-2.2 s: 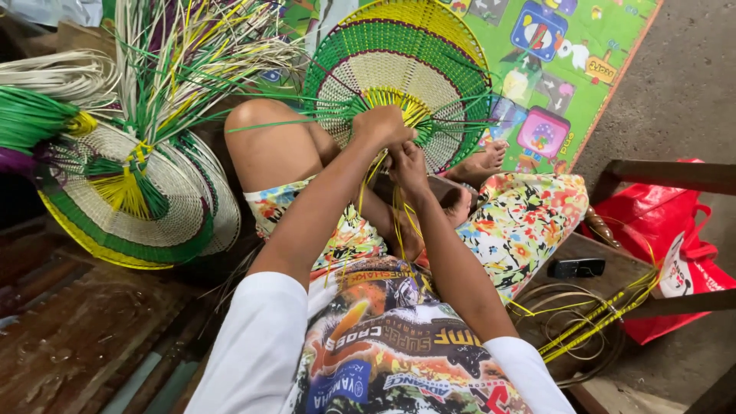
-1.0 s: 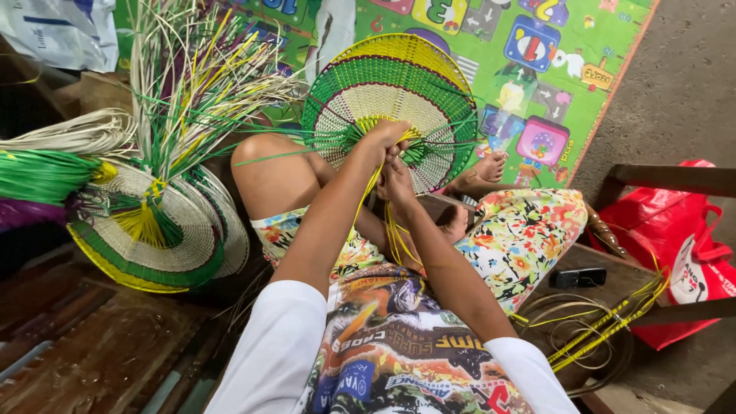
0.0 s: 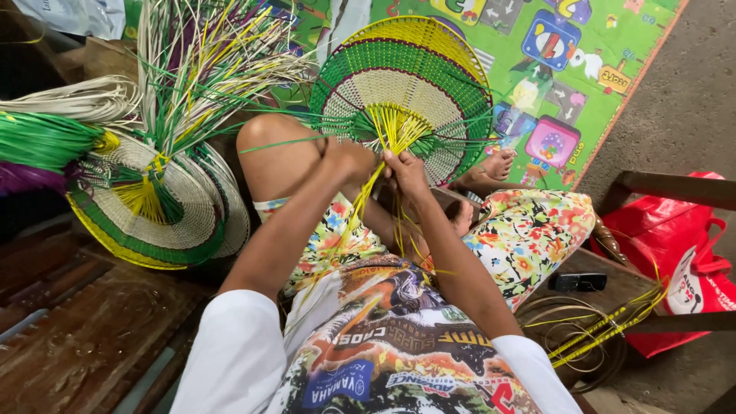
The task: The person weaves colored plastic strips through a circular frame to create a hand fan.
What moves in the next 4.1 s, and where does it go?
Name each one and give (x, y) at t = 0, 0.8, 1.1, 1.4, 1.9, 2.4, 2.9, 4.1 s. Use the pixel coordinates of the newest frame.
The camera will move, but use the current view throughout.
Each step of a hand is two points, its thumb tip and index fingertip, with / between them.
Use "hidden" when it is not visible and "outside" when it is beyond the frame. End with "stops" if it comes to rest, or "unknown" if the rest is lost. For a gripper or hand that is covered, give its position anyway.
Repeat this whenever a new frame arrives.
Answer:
left hand: (369, 155)/(364, 158) (355, 125)/(358, 131) (397, 208)/(400, 207) (424, 250)/(414, 253) (378, 169)/(379, 169) (390, 144)/(388, 158) (386, 145)/(387, 160) (400, 146)/(395, 168)
right hand: (386, 151)/(386, 158) (376, 152)/(385, 162) (376, 156)/(382, 164) (378, 165)/(382, 166) (388, 158)/(389, 168) (390, 155)/(390, 162) (391, 157)/(392, 161) (427, 67)/(423, 69)

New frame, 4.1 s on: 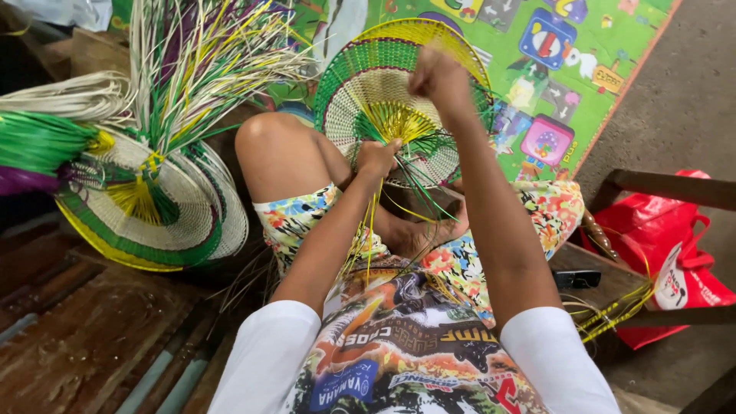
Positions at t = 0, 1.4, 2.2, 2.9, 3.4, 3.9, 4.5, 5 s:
left hand: (398, 139)/(393, 161) (404, 158)/(403, 151) (399, 163)/(401, 167) (395, 150)/(394, 161) (392, 160)/(395, 165) (397, 159)/(398, 170) (397, 162)/(396, 169) (389, 153)/(386, 156)
right hand: (428, 59)/(424, 61) (307, 126)/(309, 127) (402, 180)/(413, 189) (501, 256)/(503, 255) (416, 155)/(409, 163) (409, 153)/(410, 162) (407, 151)/(409, 159) (405, 184)/(407, 194)

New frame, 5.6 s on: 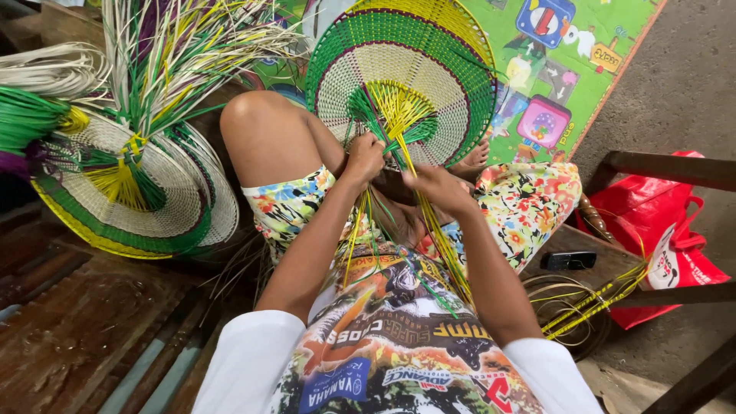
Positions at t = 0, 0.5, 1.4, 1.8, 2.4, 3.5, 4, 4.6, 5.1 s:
round green, yellow and cream woven fan with loose strip ends: (400, 79) (400, 78) (395, 79) (388, 76) (383, 73) (373, 76) stops
left hand: (379, 142)/(384, 147) (387, 142)/(388, 147) (415, 127)/(417, 140) (356, 123)/(352, 125) (355, 115)/(351, 122) (315, 16)/(307, 18) unknown
right hand: (403, 179)/(410, 183) (392, 146)/(392, 161) (386, 154)/(389, 149) (377, 128)/(382, 142) (372, 120)/(378, 137) (362, 128)/(371, 145) (363, 123)/(370, 138) (358, 124)/(360, 137) (357, 130)/(359, 143)

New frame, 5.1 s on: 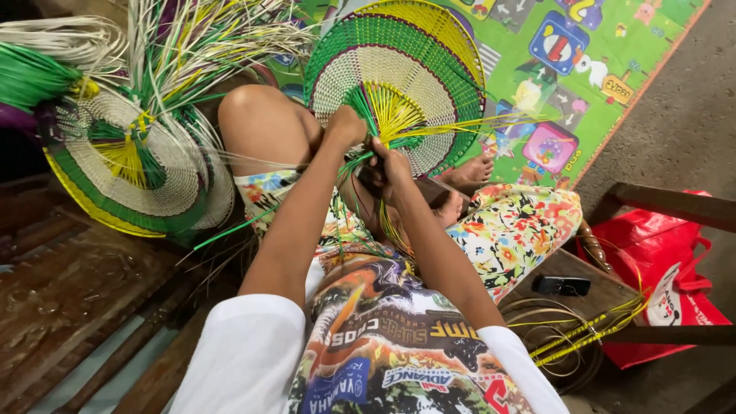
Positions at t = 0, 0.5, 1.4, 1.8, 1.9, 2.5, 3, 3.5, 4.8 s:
round green, yellow and cream woven fan with loose strip ends: (394, 86) (391, 88) (398, 92) (402, 90) (404, 89) (410, 93) (410, 97) (413, 99) (421, 101)
left hand: (366, 120)/(359, 129) (366, 151)/(375, 160) (333, 282)/(323, 288) (316, 186)/(306, 193) (368, 139)/(356, 153) (381, 167)/(368, 167) (316, 167)/(296, 174) (392, 168)/(387, 167) (408, 151)/(401, 153)
right hand: (374, 139)/(374, 152) (375, 145)/(380, 161) (369, 157)/(373, 164) (375, 155)/(378, 162) (378, 153)/(380, 159) (384, 157)/(382, 166) (383, 153)/(386, 167) (397, 159)/(398, 169) (427, 161)/(418, 157)

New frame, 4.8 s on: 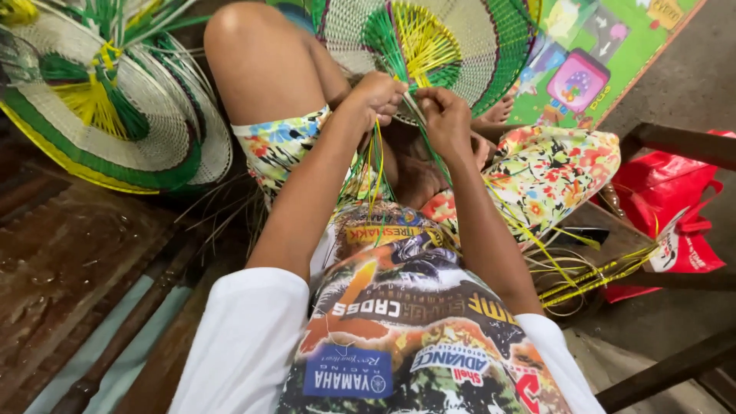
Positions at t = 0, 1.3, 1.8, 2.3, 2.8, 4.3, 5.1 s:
left hand: (406, 88)/(397, 92) (411, 82)/(402, 92) (409, 87)/(387, 87) (401, 86)/(394, 89) (398, 91)/(392, 95) (398, 94)/(390, 96) (411, 98)/(397, 113)
right hand: (428, 102)/(418, 96) (429, 79)/(419, 106) (403, 108)/(403, 120) (404, 93)/(403, 92) (394, 98)/(398, 109) (406, 99)/(424, 99) (355, 140)/(352, 135)

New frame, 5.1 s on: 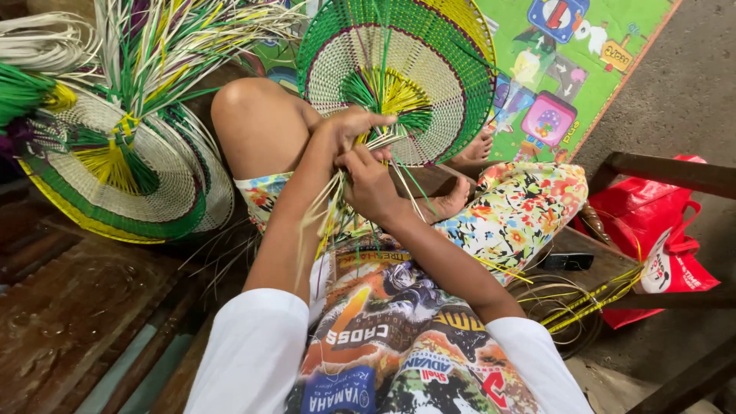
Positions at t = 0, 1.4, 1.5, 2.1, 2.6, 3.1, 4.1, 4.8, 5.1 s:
round green, yellow and cream woven fan with loose strip ends: (397, 71) (395, 47) (393, 46) (402, 60) (405, 60) (404, 59) (413, 65) (424, 73) (422, 74)
left hand: (393, 131)/(382, 145) (386, 115)/(382, 118) (385, 118)/(382, 121) (388, 128)/(388, 130) (394, 130)/(387, 134) (395, 133)/(387, 139) (383, 132)/(381, 131) (384, 136)/(381, 140) (385, 136)/(383, 140)
right hand: (344, 171)/(340, 166) (467, 113)/(466, 113) (463, 116)/(485, 103) (388, 131)/(386, 116) (409, 183)/(401, 178) (401, 141)/(397, 144) (382, 172)/(383, 171) (380, 157)/(388, 154) (378, 152)/(383, 152)

